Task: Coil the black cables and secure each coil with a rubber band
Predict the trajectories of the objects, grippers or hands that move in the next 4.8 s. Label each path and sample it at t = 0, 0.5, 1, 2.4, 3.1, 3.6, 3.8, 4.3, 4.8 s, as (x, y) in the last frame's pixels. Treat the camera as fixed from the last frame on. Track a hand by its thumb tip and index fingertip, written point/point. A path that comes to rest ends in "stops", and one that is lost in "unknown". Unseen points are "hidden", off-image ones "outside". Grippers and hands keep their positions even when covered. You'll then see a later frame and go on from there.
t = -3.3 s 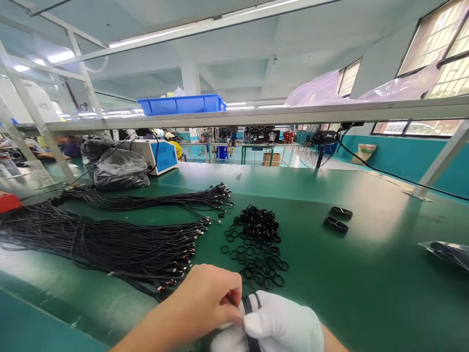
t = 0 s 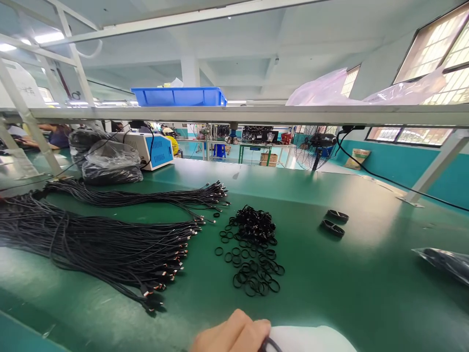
black cable: hidden hidden (249, 322) (238, 322) (249, 307) (262, 272) (260, 276) (247, 291) (247, 302)
black rubber band: (218, 251) (218, 251) (218, 251) (218, 251) (218, 251) (229, 272) (243, 281) (233, 320) (251, 332)

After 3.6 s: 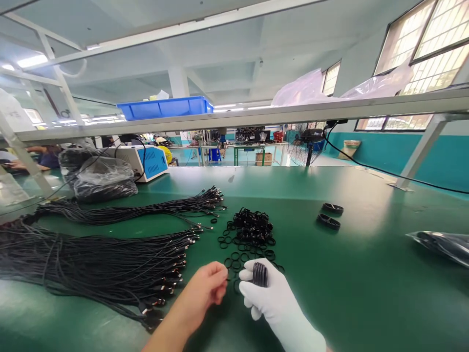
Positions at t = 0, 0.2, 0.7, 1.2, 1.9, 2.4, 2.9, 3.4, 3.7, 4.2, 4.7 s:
black cable: (259, 276) (258, 280) (246, 297) (247, 308) (254, 292) (266, 302) (264, 306) (245, 298) (246, 310) (242, 294) (244, 300)
black rubber band: (227, 280) (240, 287) (232, 330) (251, 339) (249, 317) (247, 301) hidden hidden hidden hidden hidden
left hand: (229, 270)/(225, 278) (240, 289)/(235, 300) (226, 326)/(226, 331) (242, 348)/(250, 301) (238, 319)/(245, 332) (243, 297)/(244, 299) (234, 279)/(238, 264) (245, 272)/(246, 275) (252, 281)/(251, 287) (244, 297)/(237, 301) (232, 284)/(238, 286)
right hand: (245, 289)/(245, 270) (247, 290)/(246, 278) (246, 309)/(242, 294) (239, 344)/(241, 267) (256, 331)/(248, 292) (273, 349)/(253, 293) (270, 338)/(234, 288) (236, 328)/(231, 284) (233, 300)/(233, 295) (232, 324)/(236, 300) (242, 318)/(234, 295)

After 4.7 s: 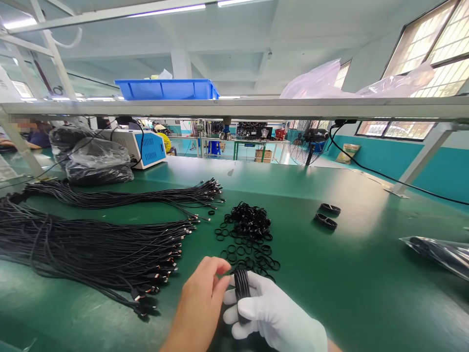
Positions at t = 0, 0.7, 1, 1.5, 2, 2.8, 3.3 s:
black cable: (242, 293) (239, 295) (246, 292) (246, 295) (244, 281) stops
left hand: (229, 276)/(234, 279) (226, 283)/(237, 285) (232, 274)/(238, 268) (233, 283)/(239, 265) (224, 264)/(230, 257) (229, 272)/(232, 279) (240, 291)/(237, 302)
right hand: (240, 312)/(231, 288) (235, 337)/(226, 291) (252, 300)/(229, 287) (247, 274)/(226, 308) (245, 299)/(242, 262) (239, 309)/(233, 265) (238, 312)/(232, 270)

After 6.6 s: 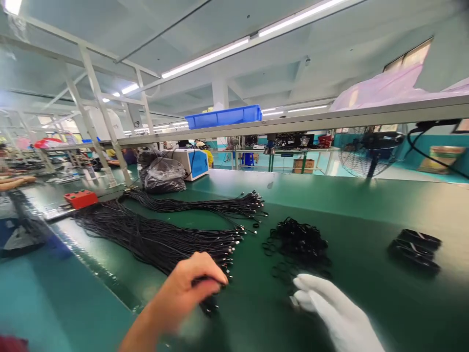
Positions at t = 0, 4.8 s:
left hand: (224, 281)/(231, 288) (284, 301)/(290, 323)

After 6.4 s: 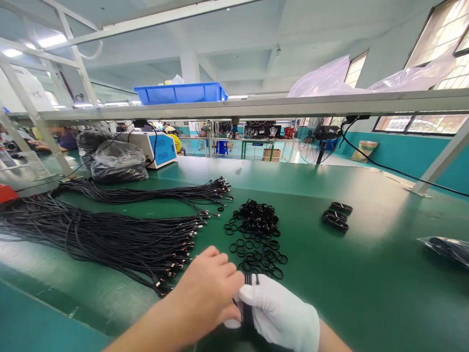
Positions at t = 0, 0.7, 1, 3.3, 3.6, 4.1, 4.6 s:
black cable: (248, 303) (256, 308) (259, 305) (255, 303) (254, 294) (250, 298) (247, 300)
left hand: (240, 318)/(231, 299) (248, 295)/(238, 293) (252, 288)/(245, 286) (240, 292)/(256, 295) (243, 287)/(248, 278) (237, 293)/(251, 291) (229, 291)/(245, 285)
right hand: (243, 293)/(232, 300) (250, 312)/(228, 324) (262, 328)/(239, 333) unknown

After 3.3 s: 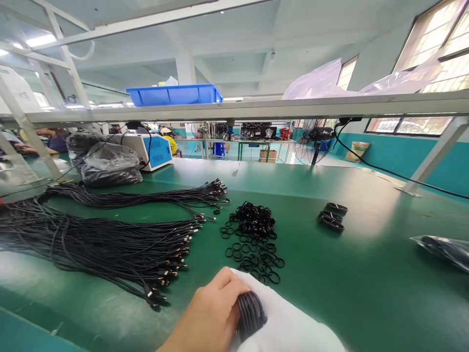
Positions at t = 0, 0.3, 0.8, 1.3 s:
left hand: (235, 302)/(252, 303) (238, 296)/(243, 286) (232, 302)/(246, 299) (224, 300)/(241, 293)

